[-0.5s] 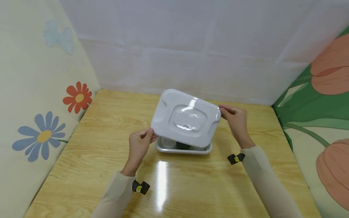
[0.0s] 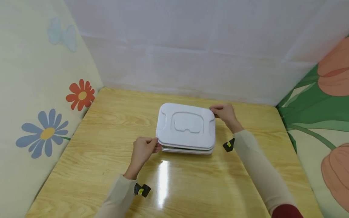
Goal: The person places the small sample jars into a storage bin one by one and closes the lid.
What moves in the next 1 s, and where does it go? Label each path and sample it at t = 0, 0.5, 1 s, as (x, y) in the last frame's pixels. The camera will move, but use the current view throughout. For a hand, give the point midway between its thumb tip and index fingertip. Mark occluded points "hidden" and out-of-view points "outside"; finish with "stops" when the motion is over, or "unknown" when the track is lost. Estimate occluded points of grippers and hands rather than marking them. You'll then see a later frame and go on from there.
right hand: (205, 108) (203, 113) (203, 115)

